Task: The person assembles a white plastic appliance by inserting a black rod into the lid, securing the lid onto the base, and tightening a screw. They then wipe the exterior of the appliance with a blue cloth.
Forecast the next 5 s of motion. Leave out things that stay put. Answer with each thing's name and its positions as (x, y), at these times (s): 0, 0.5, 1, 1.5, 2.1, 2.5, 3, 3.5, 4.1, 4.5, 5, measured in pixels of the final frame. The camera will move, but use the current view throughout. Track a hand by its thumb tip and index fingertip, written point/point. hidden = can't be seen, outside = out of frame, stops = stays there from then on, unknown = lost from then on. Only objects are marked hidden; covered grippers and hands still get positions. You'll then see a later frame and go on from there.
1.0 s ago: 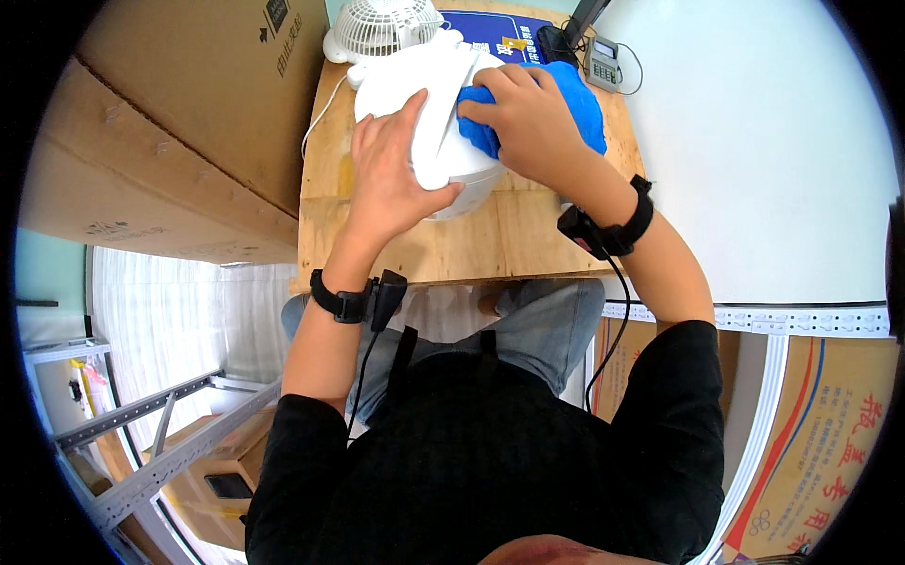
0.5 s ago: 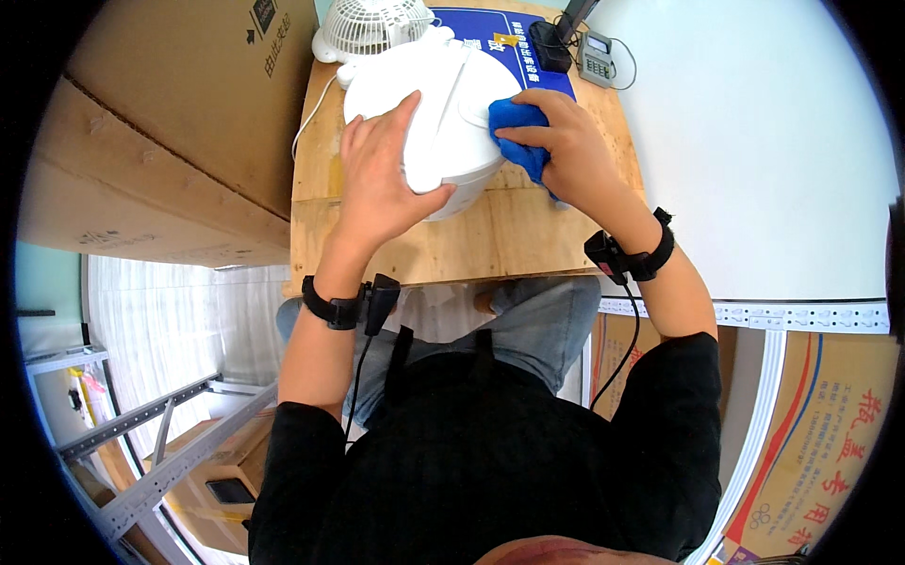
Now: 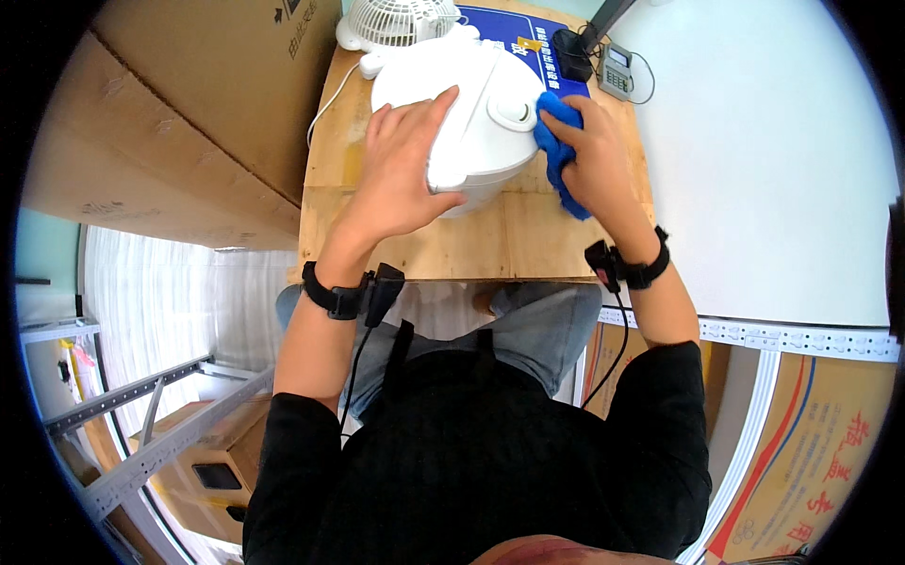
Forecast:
blue cloth: (560, 150) (509, 192) (505, 185) (500, 194) (537, 203) (355, 243) (397, 184) (400, 164) (382, 161) (403, 183) (421, 193)
left hand: (459, 193)/(460, 93) (448, 173)/(454, 92) (450, 184)/(461, 103) (440, 181)/(451, 109) (452, 202)/(436, 102) (385, 251)/(320, 184) (405, 202)/(381, 167) (389, 191)/(388, 146) (379, 191)/(379, 143) (398, 217)/(394, 165) (430, 211)/(443, 167)
right hand: (560, 145)/(541, 118) (466, 206)/(444, 172) (502, 200)/(523, 166) (505, 187)/(529, 158) (540, 200)/(593, 172) (417, 213)/(424, 172) (437, 125)/(457, 80) (441, 123)/(456, 79) (447, 127)/(455, 85) (452, 119)/(460, 84) (491, 123)/(468, 84)

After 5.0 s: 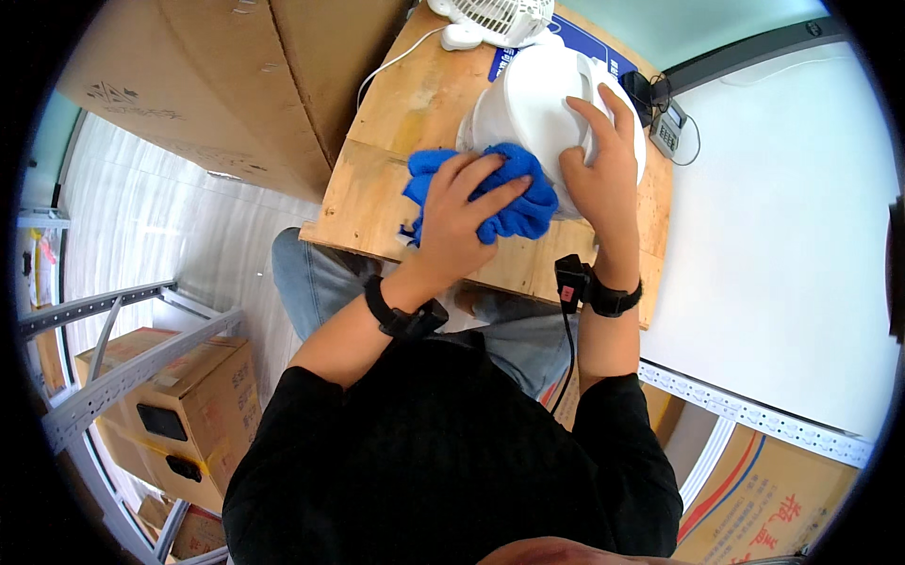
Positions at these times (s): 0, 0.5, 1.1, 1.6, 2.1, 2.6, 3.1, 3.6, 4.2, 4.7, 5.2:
blue cloth: (488, 191) (473, 74) (499, 205) (476, 127) (482, 184) (490, 172) (501, 193) (509, 163) (511, 200) (502, 144) (505, 145)
white plastic appliance with lid: (552, 130) (549, 130) (549, 130) (552, 133) (552, 132) (558, 139) (563, 147) (567, 145) (561, 141) (566, 141) (569, 143)
left hand: (487, 211)/(524, 175) (462, 97)/(482, 56) (513, 231)/(532, 194) (471, 141)/(485, 91) (494, 208)/(517, 168) (495, 200)/(513, 153) (507, 222)/(530, 173) (504, 196)/(516, 146) (517, 228)/(538, 180) (495, 157)/(503, 111) (490, 155)/(506, 113)
right hand: (578, 148)/(572, 103) (580, 148)/(573, 112) (585, 152)/(574, 118) (580, 150)/(570, 114) (576, 133)/(619, 96) (595, 154)/(615, 106) (614, 164)/(623, 116) (618, 161)/(622, 116) (622, 158)/(624, 112) stops

